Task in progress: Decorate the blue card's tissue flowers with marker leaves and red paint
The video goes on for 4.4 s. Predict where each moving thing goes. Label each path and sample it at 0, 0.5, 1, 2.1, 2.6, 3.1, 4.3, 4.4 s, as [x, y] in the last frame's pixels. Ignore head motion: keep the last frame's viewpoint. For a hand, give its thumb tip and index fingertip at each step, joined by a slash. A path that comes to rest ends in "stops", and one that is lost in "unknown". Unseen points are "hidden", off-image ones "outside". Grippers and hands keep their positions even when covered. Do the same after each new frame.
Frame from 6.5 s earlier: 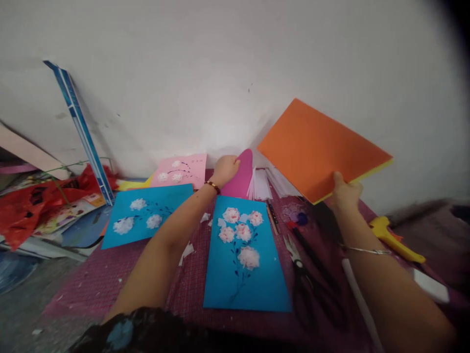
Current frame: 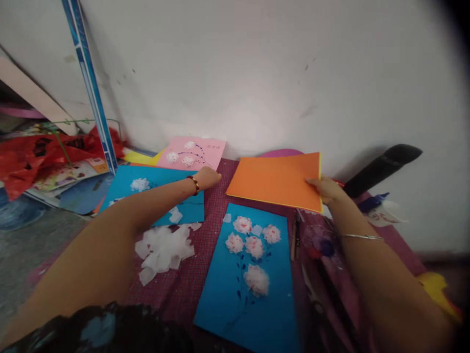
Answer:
orange and yellow paper stack: [279, 180] [243, 183] [248, 185] [250, 183] stops
magenta paper sheet: [281, 153] [253, 163] [256, 165] hidden hidden hidden hidden hidden
left hand: [214, 181]/[214, 182] [208, 178]/[210, 178] [209, 168]/[213, 168] [195, 203]/[197, 203] [146, 214]/[149, 220] [199, 187]/[196, 191] [209, 196]/[204, 202] [208, 197]/[203, 203]
right hand: [303, 182]/[300, 176] [269, 173]/[269, 173] [277, 181]/[281, 178] [226, 195]/[221, 192] [200, 191]/[203, 185] [228, 181]/[222, 180] [243, 199]/[243, 196] [244, 201]/[243, 198]

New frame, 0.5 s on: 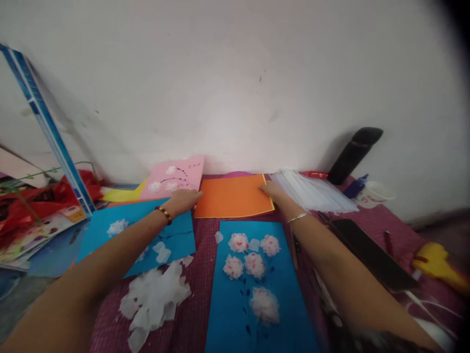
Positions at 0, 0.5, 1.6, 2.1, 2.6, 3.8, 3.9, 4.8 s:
orange and yellow paper stack: [234, 196] [239, 196] [239, 195] [239, 195] [239, 195] [239, 195] [239, 194] [241, 184]
magenta paper sheet: [236, 175] [241, 176] hidden hidden hidden hidden hidden [227, 179]
left hand: [194, 201]/[196, 200] [192, 191]/[196, 190] [182, 234]/[186, 232] [126, 263]/[132, 267] [182, 216]/[179, 221] [197, 221]/[192, 229] [196, 222]/[192, 230] unknown
right hand: [254, 181]/[255, 181] [264, 187]/[267, 183] [215, 216]/[210, 213] [188, 217]/[191, 209] [209, 204]/[205, 203] [235, 215]/[234, 211] [236, 216]/[235, 212] [239, 190]/[241, 190]

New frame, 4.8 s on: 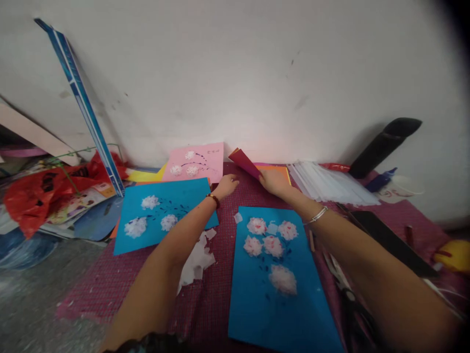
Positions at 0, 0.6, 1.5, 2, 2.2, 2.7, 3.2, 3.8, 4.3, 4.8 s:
orange and yellow paper stack: [261, 171] [257, 180] stops
red paint bottle: [336, 167] [336, 167] [336, 167] [328, 165] [337, 156] [432, 199] [396, 200] [369, 203] [425, 206] hidden
right hand: [259, 176]/[260, 177] [256, 198]/[252, 196] [333, 182]/[340, 178] [325, 167]/[330, 164] [340, 160]/[339, 158] [419, 202]/[426, 200] [432, 204]/[449, 186] [374, 210]/[373, 205] [424, 202]/[431, 201] unknown

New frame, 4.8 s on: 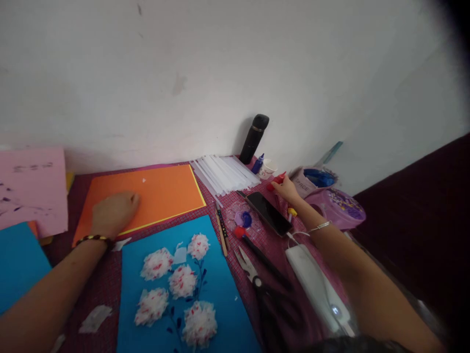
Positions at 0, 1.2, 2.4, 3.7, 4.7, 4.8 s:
pile of white glue sticks: [225, 174] [225, 174] [235, 172] [225, 174] [220, 174] [220, 175]

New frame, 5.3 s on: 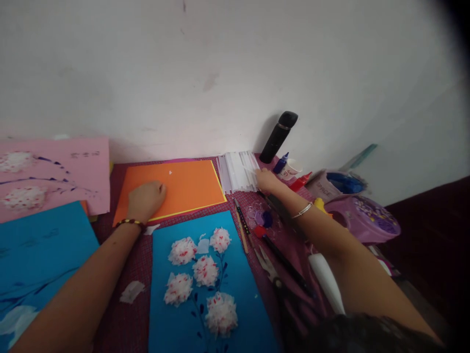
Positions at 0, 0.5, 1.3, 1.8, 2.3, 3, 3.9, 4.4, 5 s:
small white tissue scrap: hidden hidden hidden hidden hidden hidden [249, 188] [247, 187] [258, 188]
right hand: [253, 183]/[256, 176] [253, 169]/[254, 163] [271, 191]/[265, 195] [270, 178]/[275, 175] [267, 177]/[271, 175] [262, 173]/[266, 170] [252, 191]/[254, 190] [247, 186]/[249, 186] [261, 188]/[261, 188]

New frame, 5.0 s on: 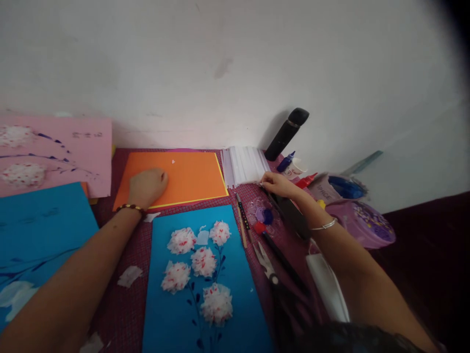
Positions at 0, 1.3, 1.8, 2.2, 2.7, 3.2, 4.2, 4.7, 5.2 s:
small white tissue scrap: [261, 184] [263, 184] [256, 182] [230, 187] [238, 185] [231, 180] [235, 170] [264, 346] [225, 279]
left hand: [165, 174]/[161, 181] [165, 174]/[161, 180] [166, 174]/[161, 181] [165, 174]/[162, 180] [165, 175]/[162, 180] [165, 174]/[161, 180] [159, 167]/[160, 177] [118, 279]/[118, 280] [153, 214]/[156, 216]
right hand: [264, 185]/[263, 185] [264, 182]/[267, 183] [255, 182]/[259, 182] [230, 188]/[233, 188] [236, 186]/[240, 186] [231, 180]/[229, 181] [233, 167]/[238, 170] [265, 344]/[264, 312] [221, 287]/[226, 272]

